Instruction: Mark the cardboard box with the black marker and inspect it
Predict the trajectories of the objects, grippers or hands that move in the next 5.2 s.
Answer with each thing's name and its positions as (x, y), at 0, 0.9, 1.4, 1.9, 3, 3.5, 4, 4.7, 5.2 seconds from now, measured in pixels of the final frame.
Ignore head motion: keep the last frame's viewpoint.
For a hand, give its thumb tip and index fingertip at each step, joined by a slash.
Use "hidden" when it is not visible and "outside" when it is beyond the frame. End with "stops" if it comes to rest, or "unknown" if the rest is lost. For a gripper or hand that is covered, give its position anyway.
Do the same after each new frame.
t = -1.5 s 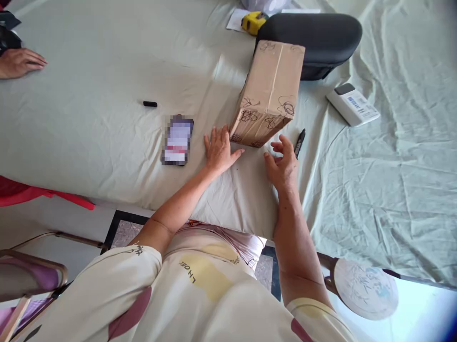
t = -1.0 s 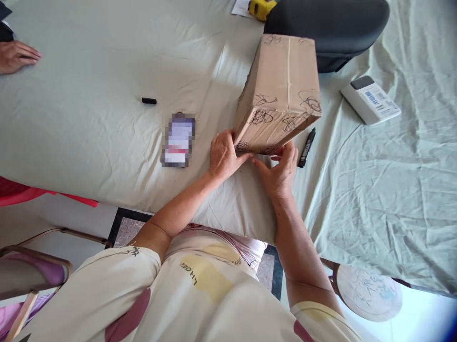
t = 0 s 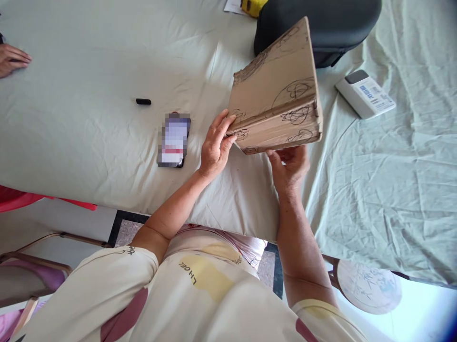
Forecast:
cardboard box with scribbles: (277, 93) (263, 105) (268, 108) (271, 108) (262, 105) (270, 113) (267, 111) (277, 109) (277, 116)
left hand: (231, 139)/(233, 116) (234, 138)/(219, 118) (234, 139)/(226, 131) (239, 145)/(236, 120) (251, 162)/(239, 116) (237, 149)/(239, 122) unknown
right hand: (266, 150)/(280, 142) (256, 156)/(264, 162) (296, 152)/(278, 155) (288, 152)/(292, 130) (248, 166)/(251, 143) (286, 149)/(298, 126) (299, 145)/(295, 140) (303, 148)/(333, 126) (315, 152)/(326, 140)

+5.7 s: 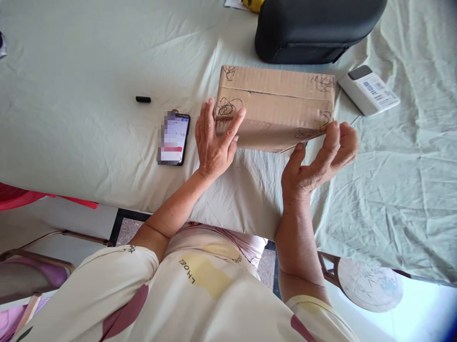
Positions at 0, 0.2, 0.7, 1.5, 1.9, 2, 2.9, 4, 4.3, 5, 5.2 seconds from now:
cardboard box with scribbles: (275, 106) (274, 106) (268, 105) (265, 102) (265, 101) (265, 100) (270, 95) (266, 112) (263, 109) (260, 108) (259, 107)
left hand: (240, 135)/(235, 110) (238, 135)/(240, 112) (237, 138)/(249, 115) (250, 141)/(266, 118) (239, 137)/(239, 112) (235, 134)/(230, 106) (223, 129)/(208, 107) (244, 139)/(251, 123) (249, 144)/(259, 129) (236, 135)/(235, 114) (227, 128)/(211, 102)
right hand: (303, 145)/(328, 117) (301, 145)/(327, 116) (273, 149)/(297, 120) (277, 148)/(292, 121) (281, 146)/(308, 116) (280, 147)/(311, 115) (275, 149)/(305, 122) (278, 148)/(276, 133) (256, 151)/(260, 132) (296, 144)/(302, 126) (284, 149)/(295, 132)

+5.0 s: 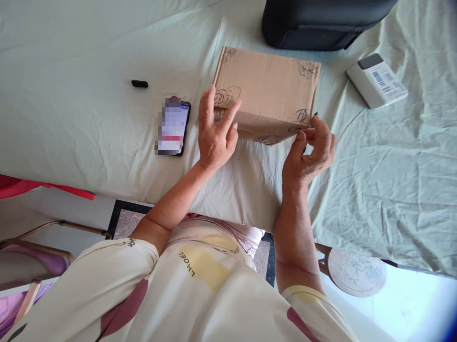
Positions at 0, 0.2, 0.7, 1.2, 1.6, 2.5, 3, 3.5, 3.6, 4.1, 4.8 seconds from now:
cardboard box with scribbles: (266, 95) (265, 95) (271, 90) (284, 88) (279, 94) (270, 91) (273, 89) stops
left hand: (239, 125)/(239, 102) (230, 116)/(214, 87) (229, 119)/(211, 95) (234, 124)/(213, 88) (231, 122)/(214, 91) (256, 136)/(261, 107) (259, 137)/(270, 111) (247, 127)/(250, 103) (243, 124)/(242, 100) (227, 114)/(219, 81) (230, 118)/(203, 81)
right hand: (300, 135)/(308, 117) (287, 141)/(300, 122) (278, 140)/(287, 130) (305, 138)/(322, 120) (304, 135)/(314, 123) (279, 138)/(309, 106) (261, 133)/(272, 108) (269, 129)/(278, 108) (269, 129)/(278, 107) (273, 132)/(285, 107) (274, 141)/(296, 118)

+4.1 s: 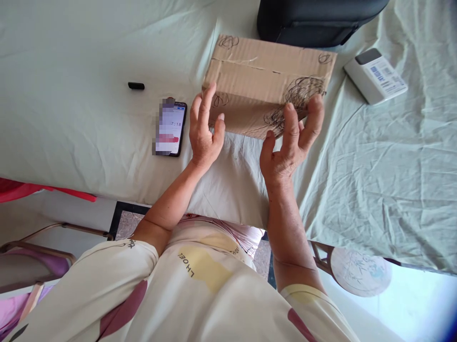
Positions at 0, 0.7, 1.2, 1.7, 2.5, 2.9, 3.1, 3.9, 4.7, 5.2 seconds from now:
cardboard box with scribbles: (268, 85) (268, 85) (269, 84) (271, 85) (257, 95) (255, 92) (256, 92) (257, 87) (273, 96) (275, 93)
left hand: (222, 114)/(213, 80) (226, 117)/(198, 82) (227, 119)/(199, 84) (223, 119)/(205, 91) (230, 121)/(221, 96) (260, 139)/(264, 120) (257, 136)/(260, 119) (230, 121)/(211, 85) (240, 132)/(220, 95) (240, 127)/(207, 87)
right hand: (269, 130)/(280, 104) (271, 140)/(293, 115) (268, 140)/(296, 113) (283, 134)/(320, 106) (287, 135)/(298, 114) (258, 140)/(267, 115) (256, 140)/(267, 114) (268, 141)/(294, 108) (271, 141)/(328, 108) (284, 133)/(340, 104)

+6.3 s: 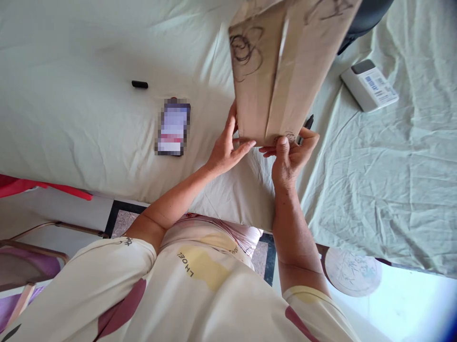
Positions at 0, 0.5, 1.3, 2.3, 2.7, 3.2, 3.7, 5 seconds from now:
cardboard box with scribbles: (282, 62) (285, 60) (282, 61) (260, 57) (262, 54) (262, 54) (266, 53) (283, 68)
black marker: (306, 128) (306, 128) (306, 128) (307, 127) (282, 148) (284, 151) (298, 126) (307, 147)
left hand: (248, 138)/(231, 102) (247, 134)/(227, 98) (243, 130)/(222, 96) (233, 125)/(208, 83) (233, 126)/(209, 84) (233, 127)/(209, 85) (231, 126)/(210, 89) (221, 121)/(212, 99)
right hand: (282, 136)/(288, 128) (272, 135)/(272, 138) (269, 133)/(266, 138) (289, 136)/(300, 126) (276, 156)/(276, 149) (280, 151)/(277, 150) (281, 137)/(290, 125) (247, 150)/(266, 117)

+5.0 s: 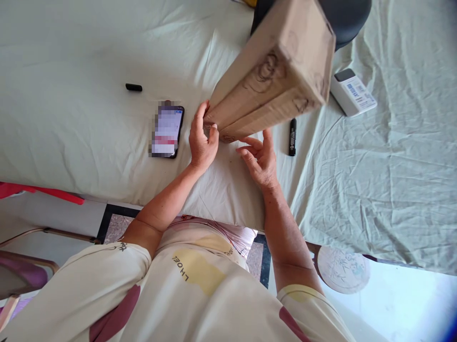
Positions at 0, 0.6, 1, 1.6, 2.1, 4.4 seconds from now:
cardboard box with scribbles: (271, 74) (267, 102) (268, 105) (277, 106) (277, 106) (270, 90)
smartphone: (167, 131) (167, 131) (167, 131) (168, 126) (190, 128) (168, 132)
left hand: (215, 124)/(205, 102) (216, 122)/(224, 111) (211, 121)/(213, 102) (178, 147)/(154, 132) (199, 154)/(171, 138) (231, 136)/(219, 109)
right hand: (239, 152)/(258, 120) (244, 156)/(237, 153) (299, 142)/(280, 140) (258, 149)/(250, 139) (244, 152)/(238, 136) (277, 138)/(294, 119)

